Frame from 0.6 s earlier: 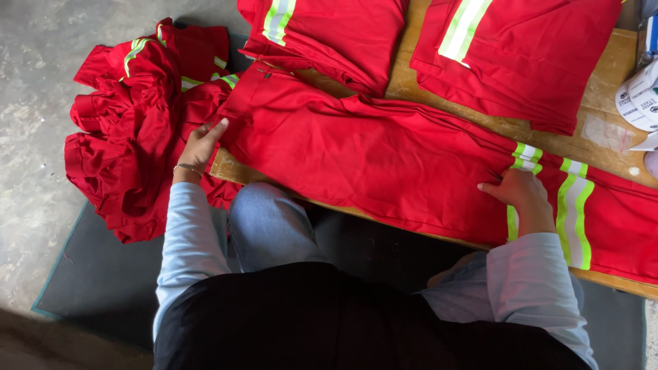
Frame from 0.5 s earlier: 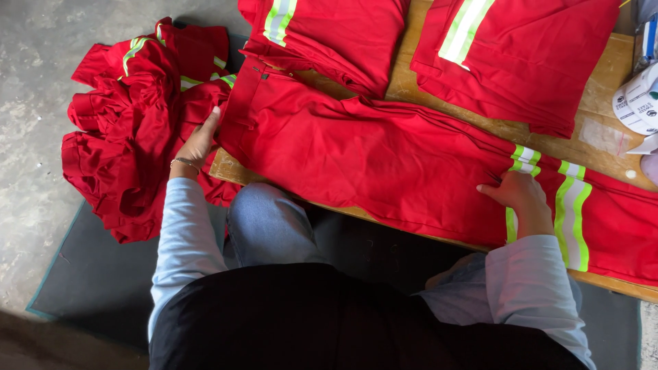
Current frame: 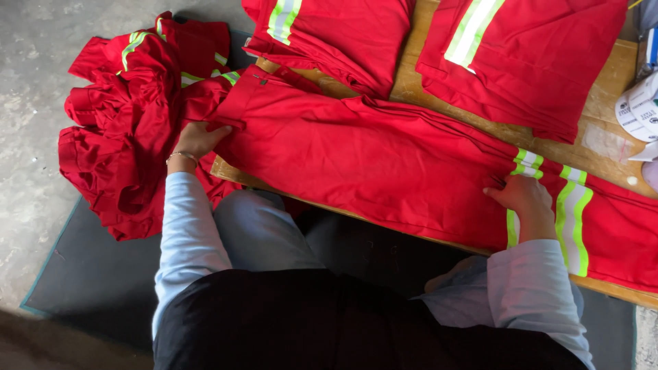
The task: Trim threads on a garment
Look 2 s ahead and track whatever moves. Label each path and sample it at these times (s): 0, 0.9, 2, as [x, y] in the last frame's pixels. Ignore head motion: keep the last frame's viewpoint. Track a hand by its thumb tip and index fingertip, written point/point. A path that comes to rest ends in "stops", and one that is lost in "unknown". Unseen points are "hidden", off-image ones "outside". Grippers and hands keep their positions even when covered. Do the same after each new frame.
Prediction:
red trousers with reflective stripes: [413, 169] [387, 155] [394, 153]
small dark thread snips: hidden [388, 80] [417, 151]
left hand: [231, 128]/[220, 136] [218, 139]/[212, 149] [208, 86]/[235, 74]
right hand: [483, 189]/[505, 188] [380, 80]/[384, 85] [407, 150]/[428, 136]

